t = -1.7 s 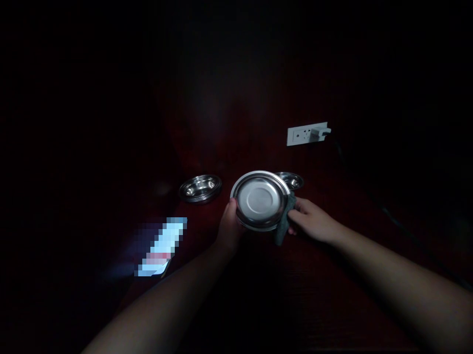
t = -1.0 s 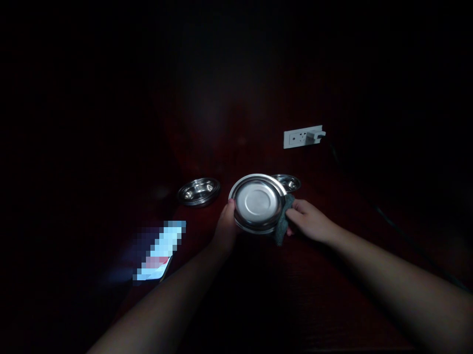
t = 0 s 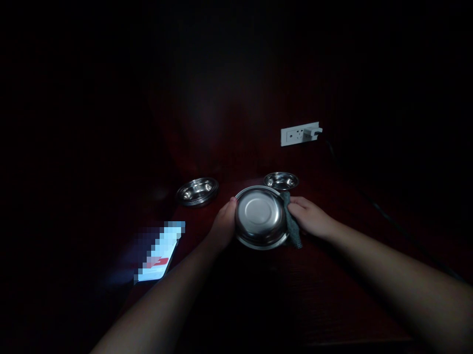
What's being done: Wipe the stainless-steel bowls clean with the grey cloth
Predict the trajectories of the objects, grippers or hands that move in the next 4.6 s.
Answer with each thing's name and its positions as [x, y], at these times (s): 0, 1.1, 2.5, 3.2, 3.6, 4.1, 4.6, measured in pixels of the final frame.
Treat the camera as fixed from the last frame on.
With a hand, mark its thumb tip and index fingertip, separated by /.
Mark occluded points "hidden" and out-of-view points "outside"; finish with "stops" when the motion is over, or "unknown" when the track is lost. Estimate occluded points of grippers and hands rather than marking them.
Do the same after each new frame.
stainless-steel bowl: [261, 216] [267, 226] [271, 232] [271, 232] [272, 231] [271, 230] [267, 205]
grey cloth: [291, 221] [296, 219] [299, 222] [299, 221] [300, 220] [300, 222] [299, 208]
left hand: [234, 197]/[249, 205] [242, 199]/[256, 212] [248, 205]/[254, 216] [249, 205]/[253, 217] [249, 205]/[254, 216] [248, 204]/[251, 217] [242, 206]/[251, 206]
right hand: [283, 208]/[282, 216] [281, 195]/[281, 212] [282, 198]/[279, 214] [282, 198]/[282, 215] [282, 197]/[282, 215] [283, 197]/[285, 216] [297, 183]/[296, 200]

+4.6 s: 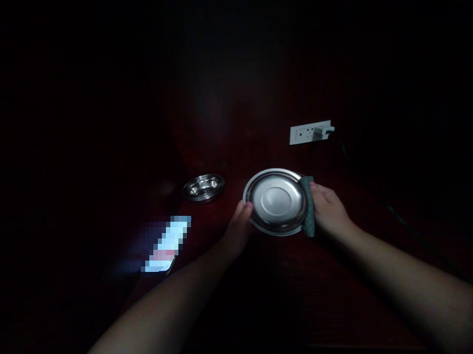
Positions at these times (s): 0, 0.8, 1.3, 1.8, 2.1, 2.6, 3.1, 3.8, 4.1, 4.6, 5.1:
stainless-steel bowl: [276, 202] [277, 202] [279, 218] [282, 231] [281, 230] [280, 195] [273, 207] [274, 215] [275, 216] stops
grey cloth: [309, 206] [308, 208] [309, 214] [311, 218] [309, 218] [312, 199] [302, 214] [305, 218] stops
left hand: [250, 201]/[258, 202] [250, 197]/[259, 198] [253, 199]/[262, 205] [258, 204]/[267, 212] [252, 203]/[263, 211] [246, 202]/[249, 191] unknown
right hand: [308, 180]/[306, 198] [304, 183]/[304, 203] [295, 190]/[295, 208] [291, 196]/[289, 213] [291, 195]/[290, 212] [311, 177]/[304, 189] [296, 190]/[294, 207] [296, 191]/[293, 209] stops

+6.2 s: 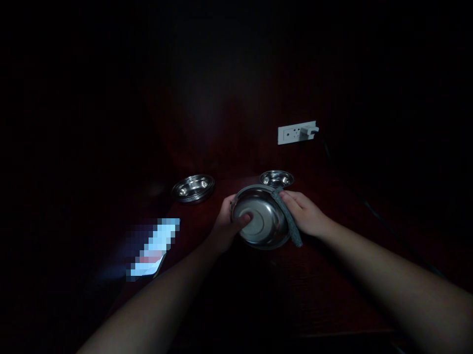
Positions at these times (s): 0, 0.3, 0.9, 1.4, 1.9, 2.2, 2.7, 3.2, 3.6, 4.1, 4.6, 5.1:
stainless-steel bowl: [260, 216] [259, 215] [262, 202] [260, 205] [264, 215] [267, 226] [264, 203] [258, 200] [255, 202] [252, 202] [250, 201] [252, 206]
grey cloth: [290, 218] [290, 217] [291, 208] [292, 211] [295, 214] [298, 218] [295, 205] [286, 208] [280, 218] [280, 220] [280, 218] [283, 220]
left hand: [251, 216]/[243, 196] [254, 219]/[243, 195] [240, 204]/[248, 201] [238, 205]/[246, 197] [242, 205]/[250, 203] [246, 209]/[255, 207] [233, 201]/[244, 197] [236, 201]/[244, 197] [235, 203]/[242, 199] [227, 200]/[237, 201] [222, 195]/[234, 195] [223, 192]/[238, 194]
right hand: [278, 193]/[277, 210] [280, 191]/[278, 208] [290, 184]/[287, 201] [287, 183]/[285, 201] [284, 186]/[278, 203] [279, 190]/[274, 204] [290, 180]/[281, 193] [283, 186]/[275, 194] [277, 194]/[266, 201] [274, 205]/[270, 211] [274, 206]/[277, 212] [273, 207]/[277, 213]

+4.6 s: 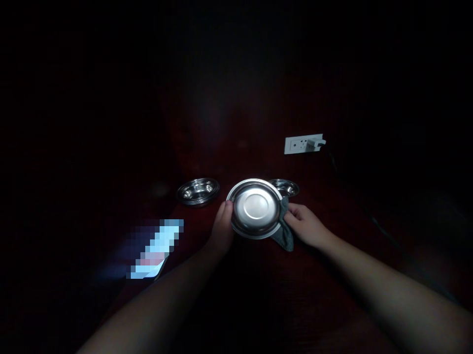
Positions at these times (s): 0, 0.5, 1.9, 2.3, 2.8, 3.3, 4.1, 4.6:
stainless-steel bowl: [255, 208] [257, 214] [270, 242] [274, 209] [265, 212] [267, 221] [270, 242] [270, 232]
grey cloth: [285, 228] [288, 230] [297, 228] [305, 209] [296, 215] [296, 219] [296, 227] [295, 222]
left hand: [228, 200]/[239, 201] [229, 197]/[243, 201] [249, 213]/[260, 220] [241, 211]/[252, 213] [236, 205]/[256, 205] [238, 207]/[252, 207] [246, 212]/[255, 225] [240, 207]/[250, 213]
right hand: [279, 215]/[282, 221] [278, 216]/[282, 223] [279, 213]/[282, 225] [297, 189]/[297, 203] [292, 196]/[289, 210] [288, 196]/[284, 213] [280, 205]/[277, 221] [285, 200]/[282, 214]

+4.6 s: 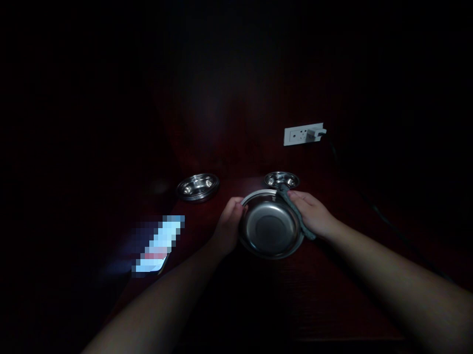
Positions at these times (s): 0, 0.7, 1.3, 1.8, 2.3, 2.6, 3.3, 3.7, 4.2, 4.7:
stainless-steel bowl: [271, 224] [267, 217] [267, 220] [267, 227] [268, 227] [267, 206] [261, 203] [262, 209] [267, 233] [262, 212]
grey cloth: [296, 213] [295, 213] [293, 217] [291, 220] [292, 216] [293, 207] [286, 210] [292, 212] [297, 221] [297, 196]
left hand: [240, 201]/[250, 206] [240, 201]/[250, 208] [243, 203]/[250, 210] [248, 202]/[255, 211] [249, 206]/[255, 208] [240, 200]/[249, 204] [239, 192]/[252, 191] [238, 192]/[252, 192] [249, 199]/[262, 210] [239, 197]/[248, 201]
right hand: [286, 192]/[282, 206] [287, 191]/[283, 207] [282, 196]/[279, 208] [277, 200]/[275, 212] [278, 196]/[275, 207] [291, 186]/[282, 199] [283, 188]/[276, 201] [282, 188]/[277, 203] [274, 199]/[271, 209] [302, 176]/[296, 188]

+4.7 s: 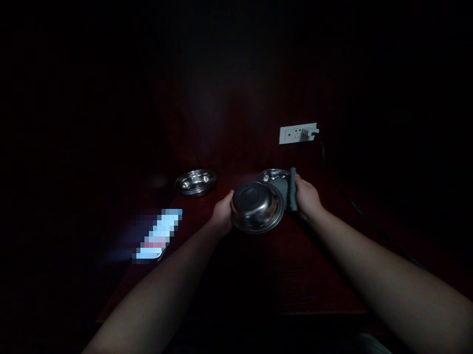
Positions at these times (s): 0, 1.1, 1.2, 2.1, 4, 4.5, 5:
stainless-steel bowl: [256, 206] [260, 203] [259, 205] [258, 212] [260, 215] [266, 205] [263, 208]
grey cloth: [288, 191] [272, 179] [270, 179] [265, 195] [267, 200] [272, 191] [272, 194]
left hand: [235, 192]/[243, 195] [239, 196]/[247, 191] [237, 196]/[248, 192] [235, 195]/[247, 197] [232, 191]/[249, 192] [249, 196]/[258, 192] [246, 195]/[256, 193]
right hand: [293, 172]/[288, 184] [285, 179]/[277, 183] [278, 184]/[271, 183] [263, 206]/[257, 185] [267, 191]/[261, 189] [274, 184]/[278, 184] [272, 186]/[267, 185]

